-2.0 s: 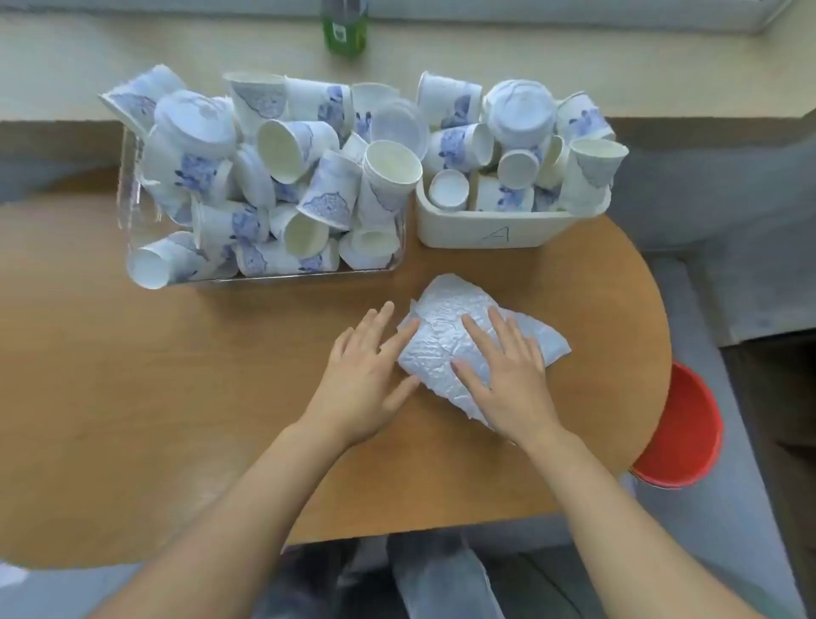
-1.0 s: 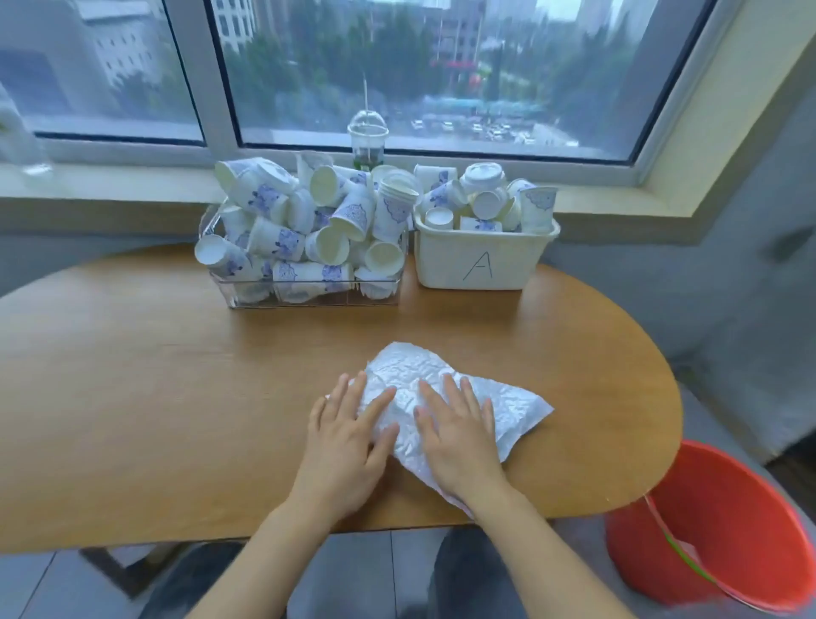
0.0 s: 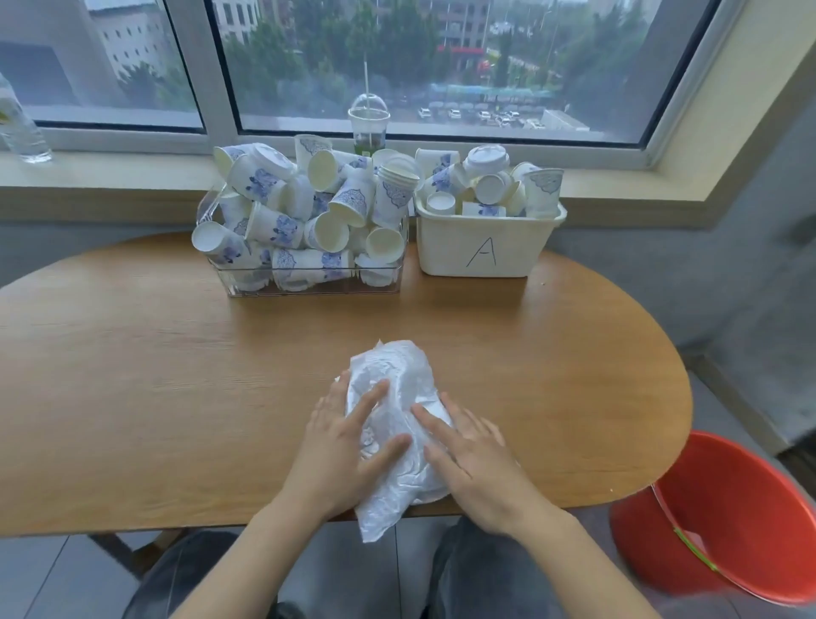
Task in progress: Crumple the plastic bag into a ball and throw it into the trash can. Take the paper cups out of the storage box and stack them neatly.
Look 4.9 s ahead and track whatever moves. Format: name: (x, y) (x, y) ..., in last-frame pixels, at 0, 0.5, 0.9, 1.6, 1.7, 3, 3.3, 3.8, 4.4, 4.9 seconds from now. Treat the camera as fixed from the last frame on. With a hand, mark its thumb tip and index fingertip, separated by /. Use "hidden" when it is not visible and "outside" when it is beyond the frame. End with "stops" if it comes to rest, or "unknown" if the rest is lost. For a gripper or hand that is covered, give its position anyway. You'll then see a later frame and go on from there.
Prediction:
white plastic bag: (398, 428) (485, 422) (576, 439) (789, 516) (793, 521) (739, 535) (739, 535) hidden hidden hidden
left hand: (406, 432)/(388, 377) (496, 443)/(488, 376) (564, 447)/(585, 391) (782, 541)/(794, 479) (780, 545)/(787, 489) (732, 553)/(757, 514) (767, 535)/(786, 491) (535, 390)/(535, 326) (350, 302)/(338, 260) (365, 234)/(351, 192)
right hand: (427, 439)/(412, 403) (490, 457)/(499, 391) (569, 463)/(598, 390) (777, 536)/(804, 489) (788, 545)/(809, 498) (774, 530)/(794, 500) (771, 478)/(786, 432) (548, 373)/(554, 319) (390, 270)/(399, 228) (404, 189)/(399, 162)

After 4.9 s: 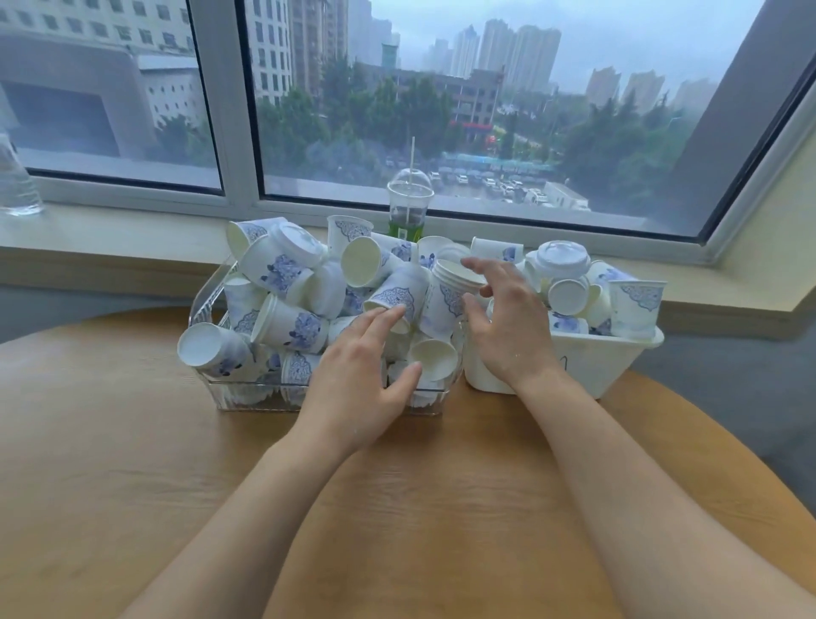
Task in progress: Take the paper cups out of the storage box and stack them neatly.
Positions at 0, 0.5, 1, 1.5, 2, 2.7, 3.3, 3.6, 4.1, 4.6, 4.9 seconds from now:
stack of paper cups: (449, 297) (459, 315) (463, 347) (400, 461) (331, 465) (321, 470) (363, 483) (361, 490) (362, 474) (299, 451) (335, 465)
blue-patterned paper cup: hidden hidden hidden (426, 370) (391, 438) (388, 449) (426, 418) (405, 424) (380, 452) hidden hidden
left hand: (417, 359)/(401, 298) (423, 371)/(408, 311) (429, 416)/(409, 347) (422, 506)/(384, 416) (356, 489)/(329, 436) (338, 496)/(322, 444) (379, 516)/(355, 428) (382, 516)/(361, 421) (376, 504)/(347, 413) (312, 464)/(268, 396) (344, 482)/(313, 405)
right hand: (468, 296)/(464, 261) (488, 311)/(476, 288) (490, 367)/(477, 345) (427, 462)/(413, 435) (399, 450)/(408, 436) (390, 478)/(407, 429) (406, 465)/(422, 408) (396, 472)/(430, 393) (411, 450)/(387, 420) (397, 453)/(391, 416) (374, 478)/(395, 412)

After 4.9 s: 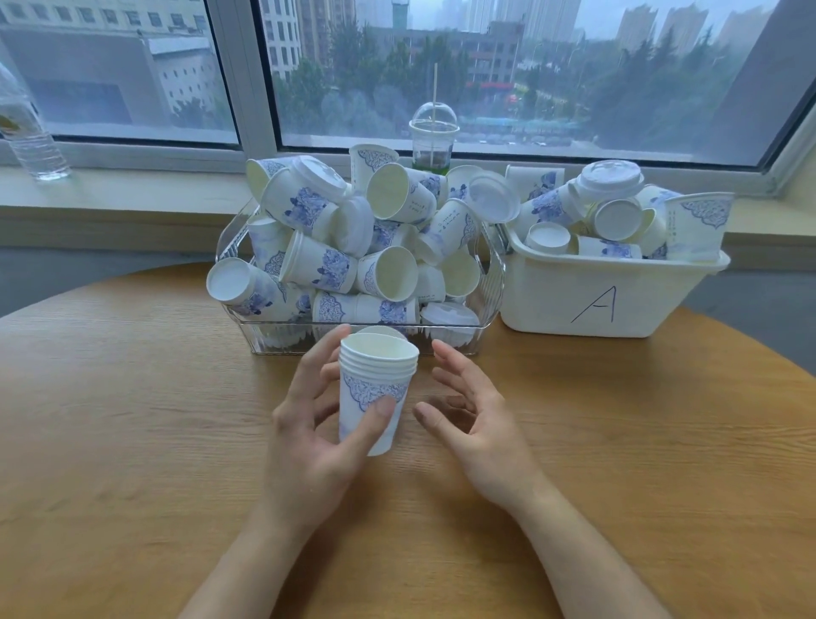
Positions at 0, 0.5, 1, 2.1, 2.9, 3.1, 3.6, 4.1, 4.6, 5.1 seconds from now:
stack of paper cups: (375, 391) (427, 424) (395, 397) (396, 396) (347, 363) (353, 363) (372, 377) (383, 388) (388, 388) (357, 361)
blue-patterned paper cup: (381, 332) (447, 365) (475, 392) (417, 372) hidden hidden hidden hidden hidden hidden
blue-patterned paper cup: (388, 273) (388, 273) (388, 273) (388, 273) (385, 272) (386, 272) (456, 326) (418, 354) (412, 364) hidden
left hand: (387, 402)/(349, 329) (433, 443)/(414, 356) (419, 425)/(386, 350) (413, 425)/(386, 346) (370, 384)/(321, 317) (374, 385)/(322, 316) (388, 404)/(356, 329) (398, 415)/(378, 339) (401, 415)/(380, 333) (375, 384)/(324, 317)
right hand: (415, 408)/(433, 342) (429, 410)/(458, 333) (489, 375)/(475, 365) (443, 379)/(440, 355) (363, 291)/(400, 240) (372, 282)/(407, 238) (474, 324)/(495, 302) (429, 363)/(440, 320) (408, 383)/(412, 329) (390, 241)/(405, 171)

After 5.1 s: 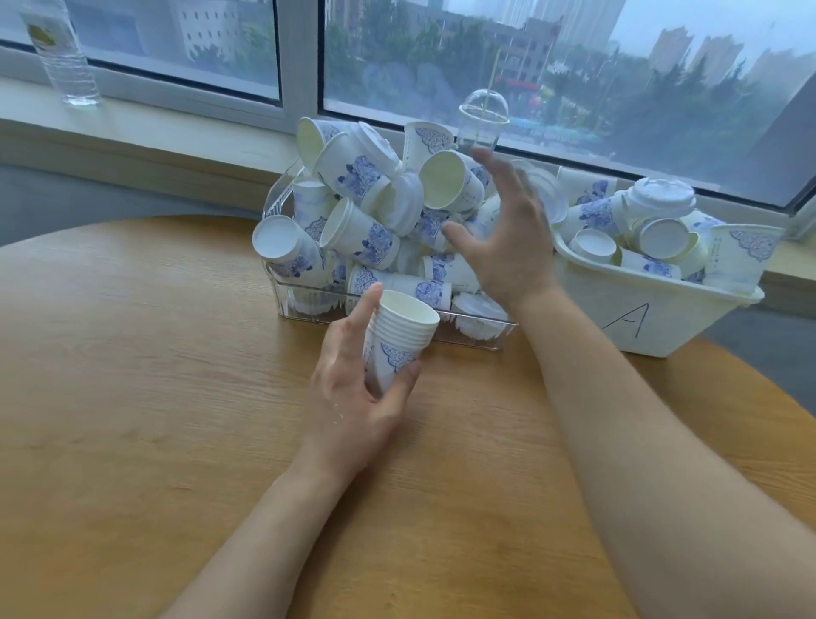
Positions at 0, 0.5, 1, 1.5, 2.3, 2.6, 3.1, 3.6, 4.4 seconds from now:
stack of paper cups: (398, 340) (401, 343) (407, 352) (410, 358) (412, 355) (411, 355) (403, 341) (408, 342) (410, 347)
blue-patterned paper cup: (451, 181) (448, 184) (497, 274) (461, 316) (434, 329) (431, 328) hidden hidden hidden
blue-patterned paper cup: (485, 221) (485, 221) (485, 221) (485, 221) (485, 221) (485, 221) (490, 224) (473, 251) (477, 298)
translucent plastic cup lid: (546, 195) (546, 195) (546, 195) (546, 195) (546, 195) (546, 195) (546, 195) (521, 216) (526, 271)
left hand: (412, 364)/(372, 290) (415, 368)/(376, 290) (423, 378)/(380, 296) (428, 384)/(393, 303) (429, 387)/(401, 303) (427, 384)/(396, 298) (420, 368)/(383, 287) (424, 369)/(390, 288) (427, 376)/(395, 297)
right hand: (446, 224)/(473, 156) (439, 209)/(443, 147) (506, 285)/(543, 259) (481, 325)/(491, 297) (433, 348)/(434, 319) (436, 345)/(434, 315) (483, 231)/(525, 196) (496, 230)/(511, 208) (513, 306)/(514, 296)

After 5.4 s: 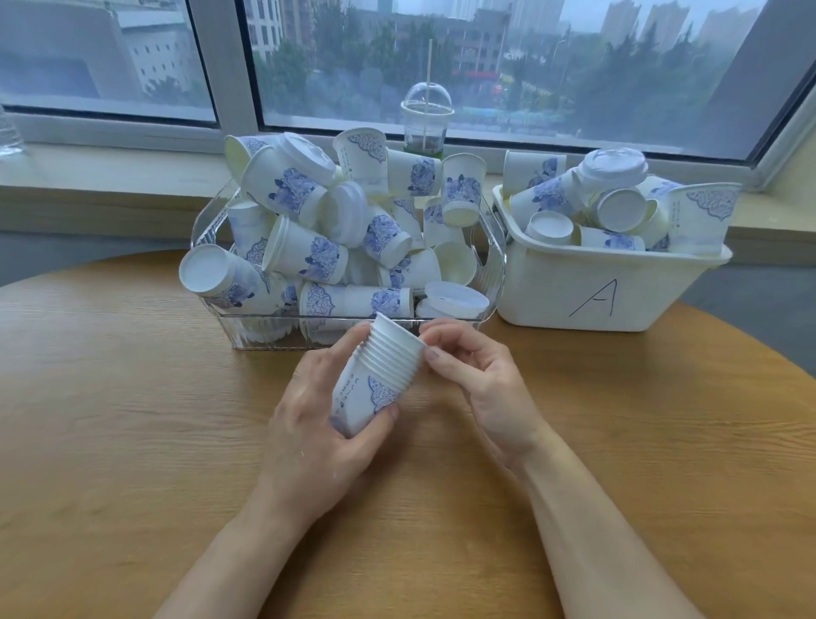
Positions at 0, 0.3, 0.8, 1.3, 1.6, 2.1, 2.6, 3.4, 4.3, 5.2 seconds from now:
stack of paper cups: (375, 376) (369, 376) (367, 378) (348, 358) (349, 358) (361, 362) (386, 385) (359, 366) (144, 320) (197, 323)
blue-patterned paper cup: (396, 338) (387, 338) (380, 341) hidden hidden hidden hidden hidden hidden hidden
blue-patterned paper cup: (384, 237) (384, 237) (384, 237) (384, 237) (385, 232) (439, 263) (429, 307) (376, 323) hidden hidden
blue-patterned paper cup: (306, 251) (306, 251) (306, 251) (306, 251) (306, 251) (306, 251) (306, 251) (306, 251) (306, 251) (355, 276)
left hand: (392, 410)/(365, 326) (391, 406)/(354, 317) (393, 409)/(351, 321) (380, 386)/(313, 306) (380, 387)/(318, 307) (388, 395)/(335, 312) (391, 416)/(371, 324) (380, 398)/(331, 310) (193, 333)/(55, 287) (238, 344)/(137, 288)
right hand: (428, 350)/(421, 344) (419, 347)/(409, 347) (407, 351)/(401, 328) (367, 247)/(391, 206) (373, 249)/(400, 204) (438, 295)/(474, 251) (442, 340)/(470, 283) (414, 360)/(404, 321) (267, 288)/(265, 245) (331, 309)/(353, 261)

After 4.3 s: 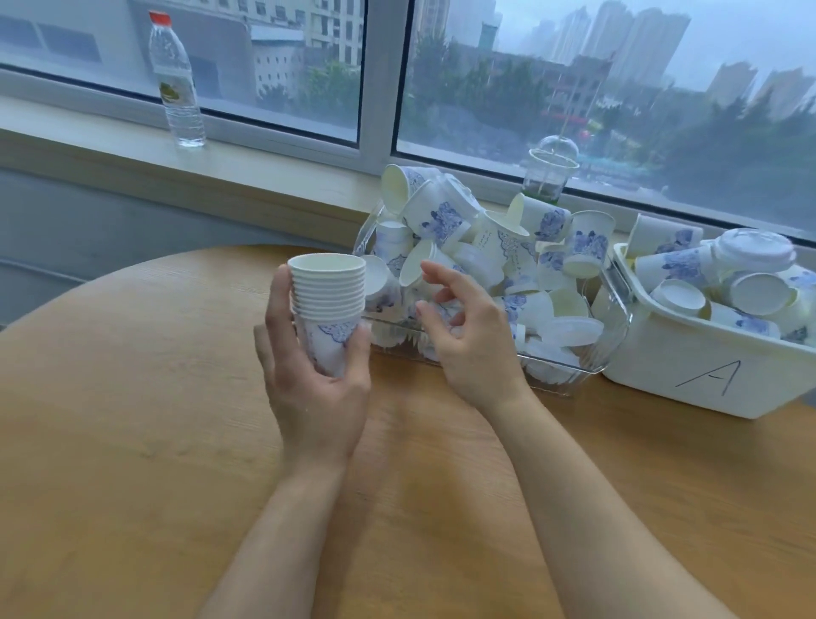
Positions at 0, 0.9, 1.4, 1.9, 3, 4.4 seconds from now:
stack of paper cups: (330, 313) (360, 322) (439, 363) (463, 382) (464, 384) (324, 323)
blue-patterned paper cup: (430, 271) (477, 305) (512, 332) (499, 325) (483, 329) hidden
left hand: (360, 331)/(280, 274) (384, 346)/(325, 284) (446, 395)/(427, 317) (466, 415)/(459, 335) (475, 413)/(456, 321) (351, 347)/(281, 292)
right hand: (420, 304)/(424, 266) (476, 334)/(504, 296) (523, 366)/(537, 346) (514, 365)/(539, 327) (539, 361)/(534, 327) (371, 293)/(370, 243)

